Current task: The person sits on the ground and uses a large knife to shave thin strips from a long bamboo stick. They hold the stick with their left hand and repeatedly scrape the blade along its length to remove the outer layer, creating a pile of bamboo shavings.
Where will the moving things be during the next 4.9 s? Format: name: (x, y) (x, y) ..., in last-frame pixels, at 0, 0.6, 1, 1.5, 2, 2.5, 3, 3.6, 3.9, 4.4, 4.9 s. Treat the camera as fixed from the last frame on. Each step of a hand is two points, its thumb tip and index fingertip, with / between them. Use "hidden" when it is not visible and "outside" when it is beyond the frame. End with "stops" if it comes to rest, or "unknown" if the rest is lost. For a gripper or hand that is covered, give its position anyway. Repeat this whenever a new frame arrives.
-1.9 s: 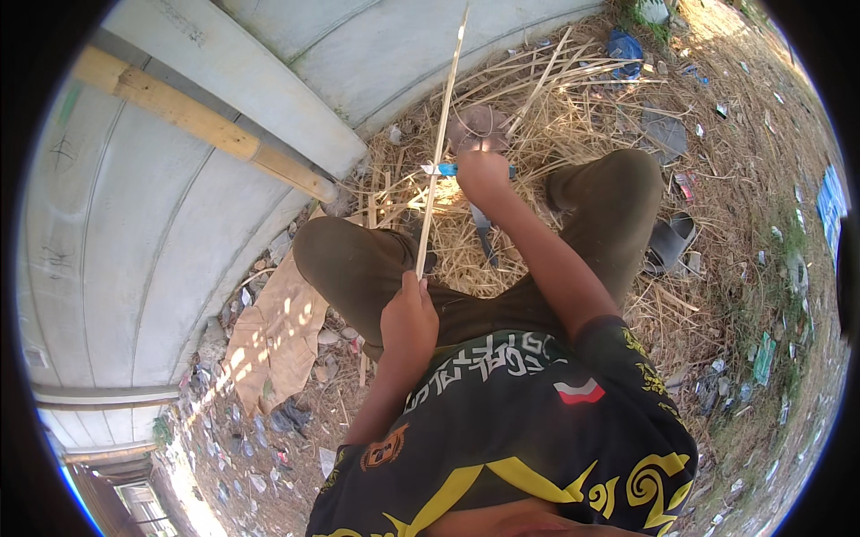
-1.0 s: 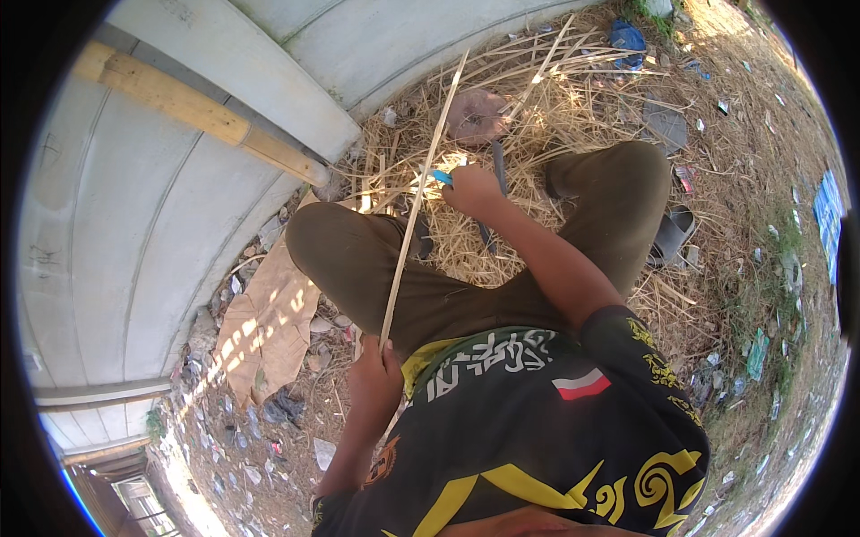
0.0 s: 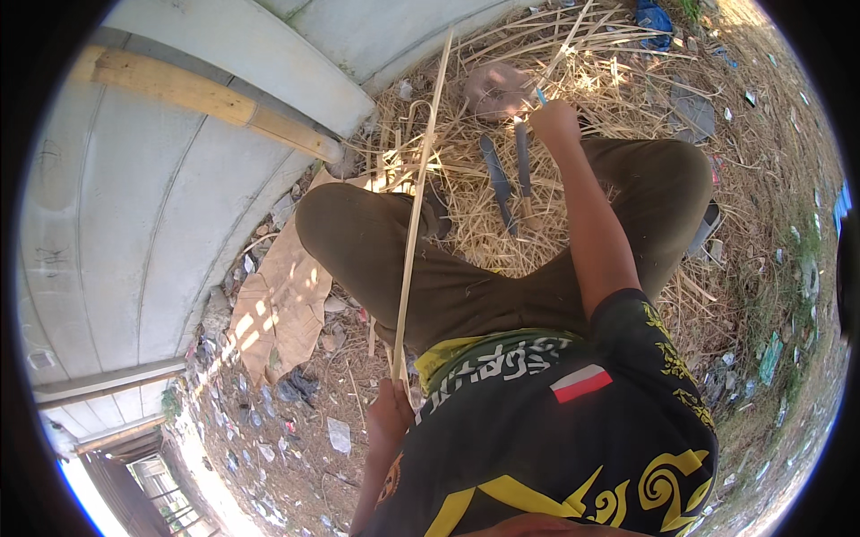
long bamboo strip: (415, 212) (440, 183) (446, 170) (436, 152) (403, 165) (409, 165) (459, 160) (458, 165) (487, 169) (472, 158) (492, 183)
blue utility knife: (543, 99) (476, 150) (564, 211) stops
large black knife: (499, 181) (499, 181) (499, 181) (479, 137) (459, 94) (429, 155) (464, 93) (451, 122) (515, 72) (499, 70) (534, 40)
left hand: (402, 385)/(396, 394) (415, 338)/(411, 349) (419, 322)/(415, 335) (422, 313)/(418, 329) (415, 304)/(417, 326) (416, 304)/(418, 330) (429, 313)/(422, 329) (426, 314)/(420, 331) (429, 329)/(420, 342) (415, 333)/(408, 349) (425, 370)/(419, 378)
right hand: (537, 112)/(544, 116) (471, 166)/(477, 169) (523, 204)/(530, 196) (507, 172)/(514, 179) (512, 135)/(527, 138) (474, 197)/(491, 184) (495, 129)/(515, 125) (486, 153)/(506, 148) (532, 106)/(550, 111) (511, 113)/(531, 113) (550, 72)/(566, 79)

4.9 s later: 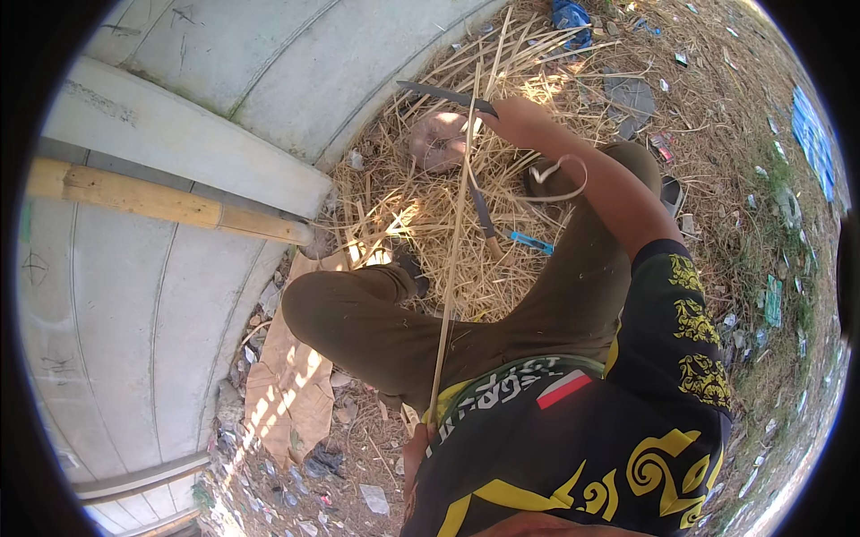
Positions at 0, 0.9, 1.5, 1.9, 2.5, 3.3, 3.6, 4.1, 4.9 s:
long bamboo strip: (456, 235) (453, 237) (447, 244) (451, 247) (442, 238) (433, 227) (415, 205) (427, 178) (414, 164)
blue utility knife: (529, 242) (529, 242) (529, 242) (529, 242) hidden hidden (485, 114) (457, 250) (447, 245)
large black knife: (454, 97) (522, 102) (506, 161) (506, 170) (506, 186) stops
left hand: (434, 423)/(431, 431) (429, 434)/(433, 447) (434, 412)/(442, 429) (431, 409)/(439, 437) (427, 406)/(438, 437) (429, 403)/(437, 417) (424, 345)/(436, 368) (438, 323)/(453, 349) (441, 321)/(452, 339)
right hand: (483, 113)/(501, 114) (518, 94)/(530, 115) (541, 188)/(541, 180) (521, 194)/(524, 189) (528, 257)/(535, 247) (503, 207)/(509, 204) (478, 115)/(498, 122) (447, 232)/(468, 230) (434, 187)/(446, 189)

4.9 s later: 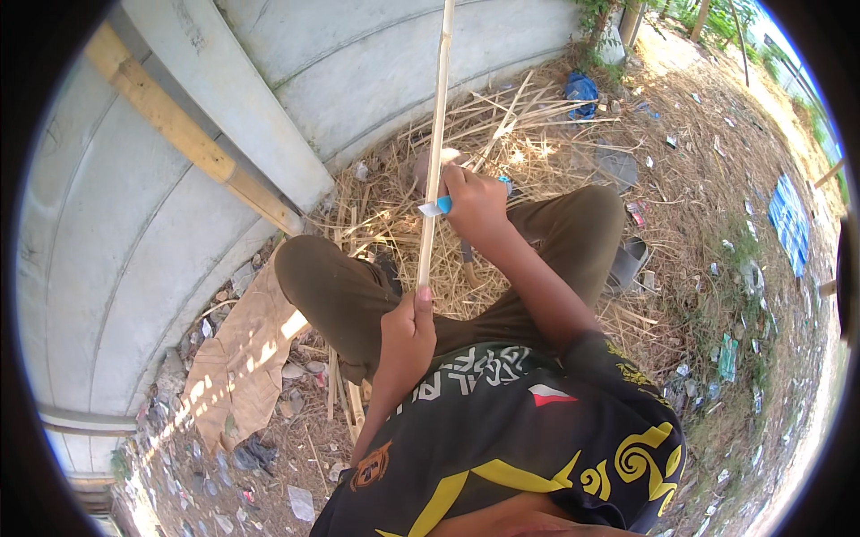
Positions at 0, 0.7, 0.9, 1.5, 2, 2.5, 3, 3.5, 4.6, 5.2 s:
long bamboo strip: (435, 158) (485, 178) (472, 187) (428, 232) (424, 217) (400, 228) (402, 229) (399, 224) (394, 228) (392, 232)
blue utility knife: (460, 200) (518, 154) (514, 163) (469, 181) (458, 176) (485, 243) (496, 272) hidden (504, 276) (504, 276)
large black knife: (494, 209) (494, 209) (494, 209) (494, 209) (494, 209) (494, 209) (494, 209) (494, 209) (498, 129) (461, 169)
left hand: (425, 291)/(428, 316) (428, 327)/(428, 353) (417, 337)/(416, 362) (422, 263)/(413, 251) (427, 231)/(428, 253) (397, 225)/(408, 242) (400, 234)/(408, 248) (400, 240)/(408, 251) (395, 246)/(399, 250) (391, 240)/(399, 248)
right hand: (443, 184)/(452, 187) (493, 149)/(503, 156) (491, 162)/(496, 166) (436, 180)/(435, 192) (437, 179)/(439, 195) (496, 238)/(505, 239) (482, 262)/(489, 260) (465, 265)/(475, 268) (483, 147)/(486, 162) (453, 180)/(463, 194)

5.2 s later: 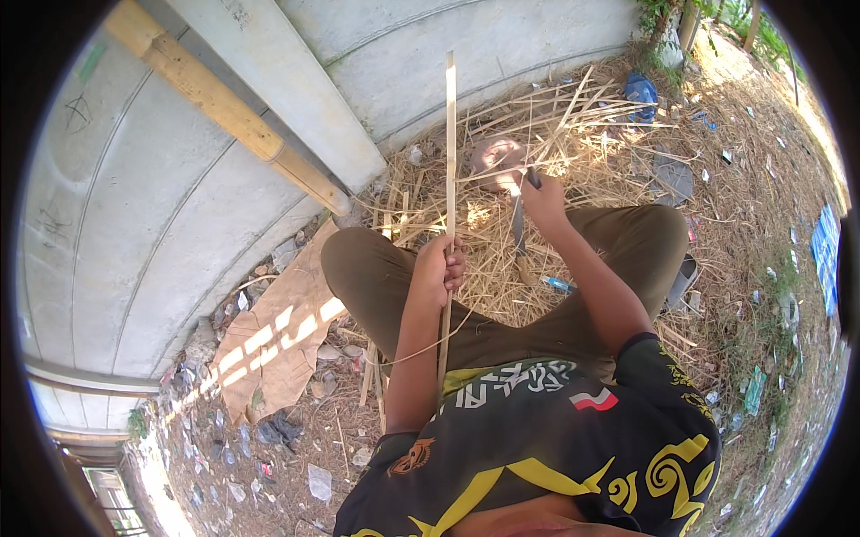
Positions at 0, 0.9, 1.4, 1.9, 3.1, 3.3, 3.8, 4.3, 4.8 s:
long bamboo strip: (450, 228) (441, 225) (442, 228) (465, 226) (467, 229) (464, 227) (467, 226) (470, 231) (481, 228)
large black knife: (529, 170) (479, 171) (628, 170) (462, 189) (449, 221) (448, 192) (452, 177) (449, 189) (515, 179)
left hand: (449, 237)/(456, 245) (440, 234)/(449, 244) (441, 233)/(452, 242) (460, 235)/(465, 253) (464, 243)/(469, 263) (464, 240)/(468, 260) (463, 247)/(467, 267) (466, 251)/(470, 271) (473, 282)/(476, 302)
right hand: (516, 178)/(526, 195) (499, 205)/(515, 223) (535, 201)/(543, 218) (501, 207)/(508, 205) (506, 210)/(516, 211) (500, 214)/(510, 214) (505, 206)/(513, 206) (505, 207)/(512, 204) (519, 194)/(526, 206)

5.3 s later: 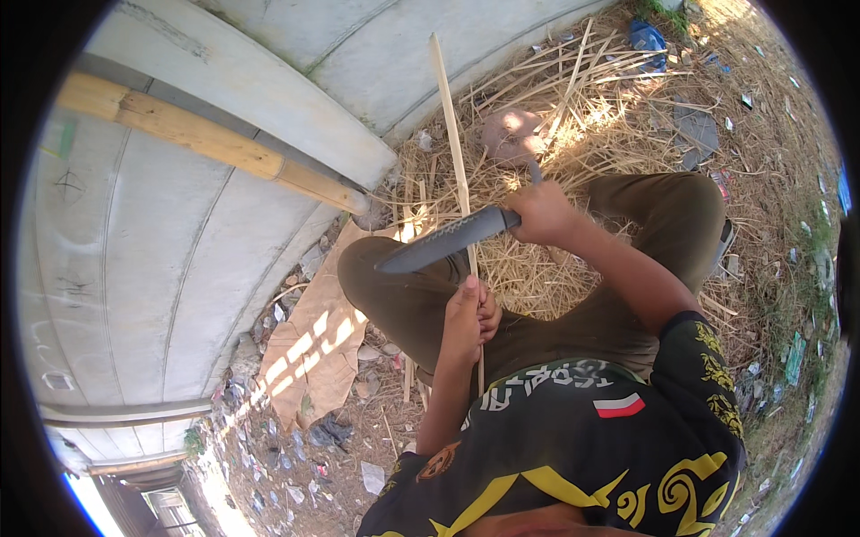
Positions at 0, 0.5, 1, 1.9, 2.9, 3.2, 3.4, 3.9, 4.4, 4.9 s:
long bamboo strip: (469, 231) (478, 235) (477, 239) (481, 241) (473, 246) (476, 244) (476, 239) (482, 245) (501, 233) (528, 238)
blue utility knife: (591, 260) (591, 260) (591, 260) (591, 260) (591, 260) (591, 260) hidden hidden hidden (579, 173)
large black knife: (451, 239) (457, 259) (456, 228) (460, 239) (591, 185) (578, 192) (569, 197) stops
left hand: (469, 275)/(480, 298) (476, 277)/(487, 301) (475, 276)/(485, 300) (484, 274)/(491, 297) (469, 326)/(484, 334) (474, 327)/(486, 332) (480, 324)/(488, 327) (481, 328)/(489, 332) (496, 312)/(501, 318) (516, 269)/(523, 278)
right hand: (516, 216)/(522, 208) (520, 213)/(529, 210) (512, 234)/(523, 229) (516, 208)/(527, 209) (576, 169)/(582, 181) (588, 226)/(591, 217) (576, 264)/(582, 260) (586, 270)/(592, 265) (592, 221)/(602, 216) (559, 138)/(556, 156)

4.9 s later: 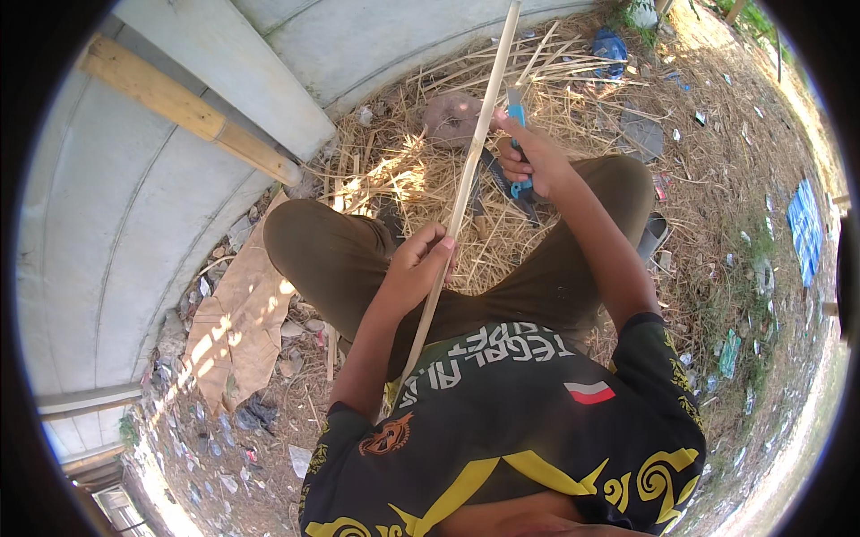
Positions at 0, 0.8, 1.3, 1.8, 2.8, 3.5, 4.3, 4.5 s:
long bamboo strip: (460, 208) (427, 187) (431, 173) (458, 174) (445, 208) (404, 215) (422, 198) (423, 195)
blue utility knife: (519, 145) (458, 145) (464, 97) (578, 57) (490, 105) (450, 144) (458, 114) (456, 112)
left hand: (445, 239)/(452, 248) (424, 170)/(433, 195) (427, 175)/(434, 199) (448, 204)/(452, 234) (435, 214)/(443, 244) (401, 237)/(409, 260) (422, 215)/(428, 242) (421, 223)/(427, 250)
right hand: (502, 116)/(497, 133) (459, 144)/(464, 139) (470, 90)/(474, 93) (575, 63)/(581, 66) (504, 113)/(506, 113) (452, 146)/(457, 140) (467, 108)/(471, 108) (467, 104)/(472, 103)

